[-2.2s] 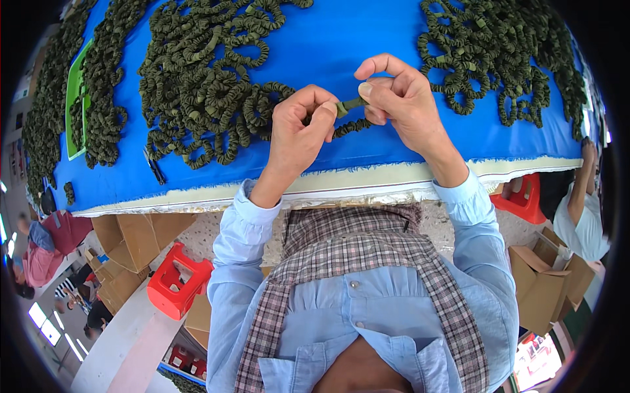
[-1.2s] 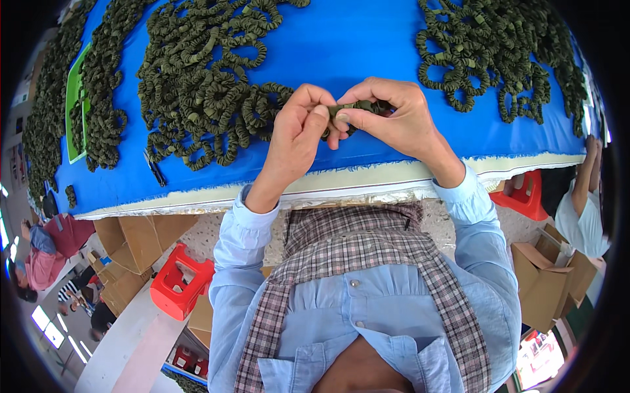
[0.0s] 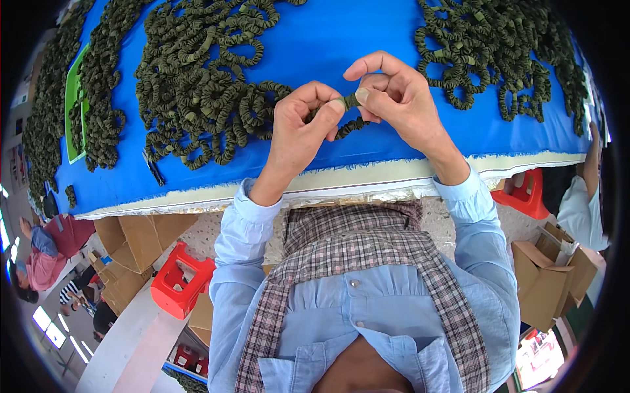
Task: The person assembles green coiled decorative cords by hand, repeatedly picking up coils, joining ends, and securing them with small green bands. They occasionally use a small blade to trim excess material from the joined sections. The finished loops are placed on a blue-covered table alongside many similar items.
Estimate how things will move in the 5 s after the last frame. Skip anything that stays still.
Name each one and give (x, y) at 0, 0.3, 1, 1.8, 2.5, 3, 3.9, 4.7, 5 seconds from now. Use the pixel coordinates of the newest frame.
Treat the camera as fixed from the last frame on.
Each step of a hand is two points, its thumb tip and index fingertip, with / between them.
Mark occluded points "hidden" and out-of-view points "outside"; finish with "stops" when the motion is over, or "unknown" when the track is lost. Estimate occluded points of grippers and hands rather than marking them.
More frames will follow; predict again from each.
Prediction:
left hand: (340, 102)/(342, 105) (325, 97)/(330, 103) (326, 100)/(330, 100) (335, 112)/(326, 90) (341, 103)/(331, 93) (333, 107)/(320, 103) (333, 104)/(331, 106) (332, 102)/(319, 89) (326, 108)/(317, 98)
right hand: (363, 96)/(350, 78) (354, 105)/(353, 91) (352, 103)/(350, 93) (355, 101)/(354, 93) (351, 96)/(353, 91) (348, 109)/(349, 102) (352, 108)/(351, 106) (341, 118)/(337, 95) (347, 114)/(348, 101)

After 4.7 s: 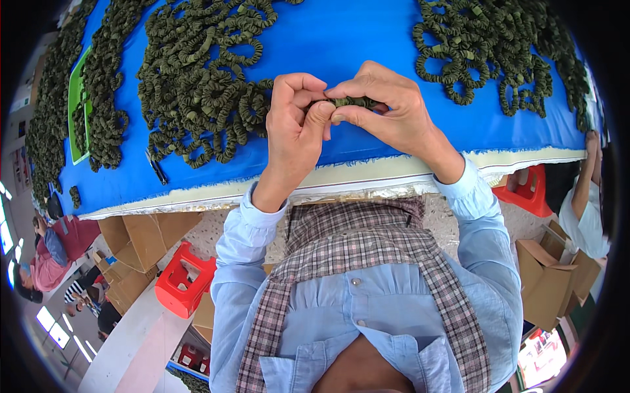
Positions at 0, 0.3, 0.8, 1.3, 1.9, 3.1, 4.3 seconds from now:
left hand: (330, 99)/(317, 86) (324, 104)/(315, 95) (317, 97)/(322, 90) (335, 102)/(333, 96) (339, 103)/(331, 101) (339, 98)/(320, 91) (330, 100)/(318, 97)
right hand: (340, 115)/(334, 92) (345, 110)/(346, 98) (348, 105)/(346, 92) (345, 107)/(346, 99) (348, 106)/(350, 102) (343, 110)/(338, 94) (340, 113)/(341, 96)

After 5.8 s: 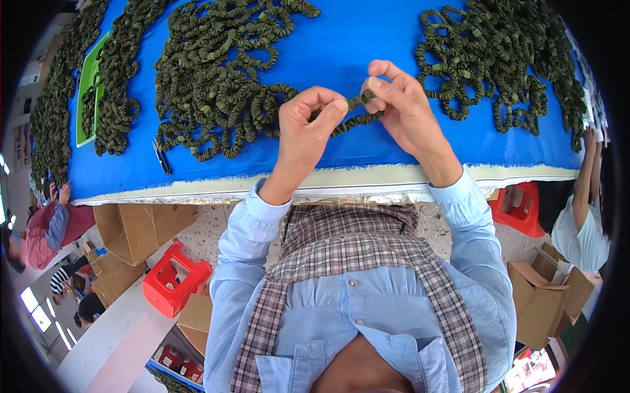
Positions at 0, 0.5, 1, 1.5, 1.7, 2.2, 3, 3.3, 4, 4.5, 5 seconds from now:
green coiled cord loop: hidden hidden (310, 114) (315, 116) (342, 95) (330, 109) (339, 110) (349, 117) (273, 138) (175, 209) (204, 192)
green coiled cord loop: hidden hidden (283, 98) (283, 98) (307, 89) (312, 90) (319, 91) stops
black thread snips: (161, 157) (161, 157) (161, 157) (161, 157) (161, 157) (161, 157) (161, 157) (161, 157) (161, 157) (174, 142) (196, 118)
left hand: (343, 104)/(343, 106) (335, 104)/(346, 95) (278, 127)/(275, 116) (294, 133)/(290, 108) (287, 129)/(283, 105) (329, 97)/(327, 82) (337, 99)/(336, 87) (342, 101)/(342, 89) (262, 122)/(263, 110) (161, 206)/(155, 193) (194, 175)/(196, 160)
right hand: (377, 79)/(372, 72) (361, 88)/(355, 89) (413, 48)/(411, 41) (333, 111)/(344, 108) (357, 94)/(370, 94) (352, 110)/(363, 103) (350, 102)/(358, 98) (360, 102)/(366, 102) (317, 91)/(315, 97) (163, 169)/(164, 159) (201, 120)/(197, 112)

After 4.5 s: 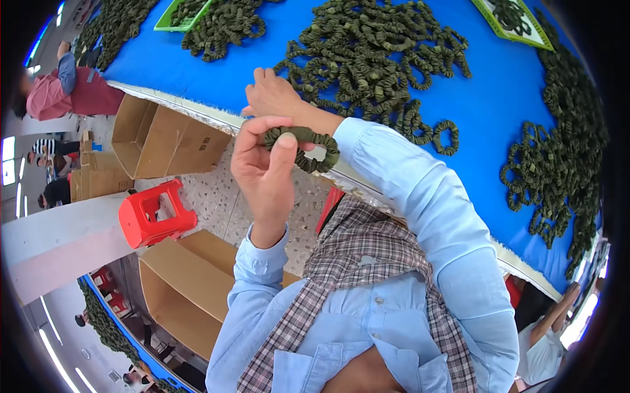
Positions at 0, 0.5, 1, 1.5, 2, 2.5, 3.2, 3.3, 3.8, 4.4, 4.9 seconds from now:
green coiled cord loop: (303, 148) (353, 153) (420, 180) (421, 183) (412, 181) (403, 182) (396, 180) (387, 177) (246, 140) (320, 137) (371, 140)
black thread snips: (312, 86) (369, 85) (449, 167) (444, 171) (434, 169) (434, 166) (436, 154) (431, 145) (314, 132) (305, 120) (297, 110)
left hand: (287, 136)/(285, 118) (347, 131)/(349, 119) (426, 160)/(426, 150) (428, 162)/(428, 152) (418, 160)/(419, 150) (411, 163)/(411, 153) (405, 163)/(404, 152) (392, 158)/(393, 148) (239, 124)/(239, 113) (316, 120)/(315, 108) (362, 125)/(362, 114)
right hand: (252, 103)/(258, 94) (375, 90)/(367, 81) (441, 180)/(440, 160) (442, 183)/(443, 166) (433, 180)/(435, 161) (430, 179)/(429, 163) (429, 165)/(427, 152) (423, 155)/(423, 140) (320, 142)/(321, 131) (330, 124)/(334, 122) (410, 156)/(411, 152)

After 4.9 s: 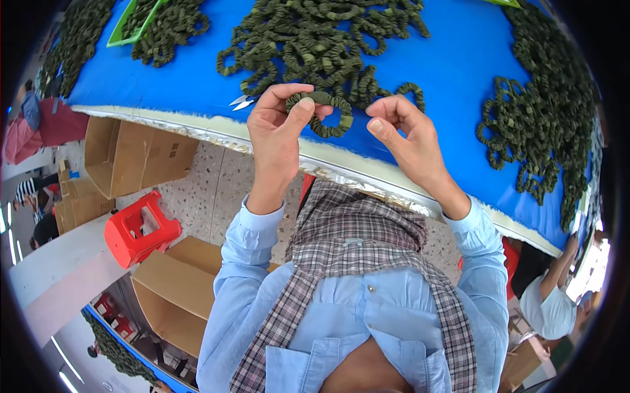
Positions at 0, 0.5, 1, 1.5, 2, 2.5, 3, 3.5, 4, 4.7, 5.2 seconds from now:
green coiled cord loop: (322, 113) (381, 120) (393, 126) (400, 123) (394, 128) (380, 129) (381, 128) (391, 123) (352, 108) (278, 118) (317, 129)
black thread snips: (248, 100) (248, 100) (248, 100) (248, 100) (248, 100) (248, 100) (248, 100) (248, 100) (248, 100) (274, 69) (360, 123)
left hand: (311, 99)/(310, 88) (374, 115)/(367, 100) (392, 112)/(382, 107) (390, 114)/(385, 111) (391, 134)/(385, 114) (380, 136)/(376, 119) (380, 135)/(368, 115) (381, 128)/(372, 113) (338, 120)/(335, 100) (279, 132)/(257, 113) (323, 135)/(304, 111)
right hand: (370, 124)/(371, 120) (400, 136)/(402, 132) (410, 150)/(413, 145) (405, 155)/(420, 136) (402, 135)/(417, 124) (395, 137)/(400, 121) (409, 123)/(406, 126) (411, 138)/(414, 117) (380, 96)/(373, 90) (288, 77)/(283, 67) (353, 135)/(354, 114)

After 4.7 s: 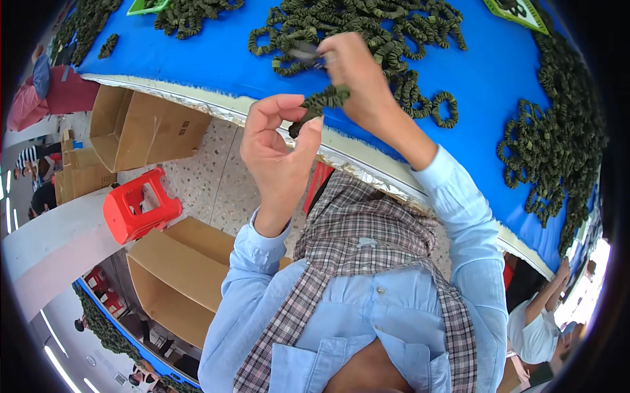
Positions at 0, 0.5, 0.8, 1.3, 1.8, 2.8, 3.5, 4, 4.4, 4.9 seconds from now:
green coiled cord loop: (318, 107) (355, 124) (361, 128) (371, 129) (369, 124) (384, 108) (460, 160) (456, 166) stops
black thread snips: (313, 56) (398, 126) (397, 130) (404, 132) (408, 126) (296, 84) stops
left hand: (317, 122)/(296, 99) (360, 132)/(345, 104) (368, 132)/(355, 107) (378, 135)/(365, 110) (371, 128)/(361, 103) (362, 104)/(367, 95) (440, 126)/(444, 124) (464, 171)/(466, 156) (451, 167)/(452, 155) (462, 182)/(470, 163)
right hand: (328, 66)/(326, 56) (390, 136)/(394, 115) (394, 139)/(400, 120) (399, 143)/(409, 122) (404, 133)/(411, 119) (410, 106)/(403, 92) (490, 150)/(481, 131) (485, 164)/(472, 145) (490, 165)/(481, 151) (480, 169)/(477, 179)

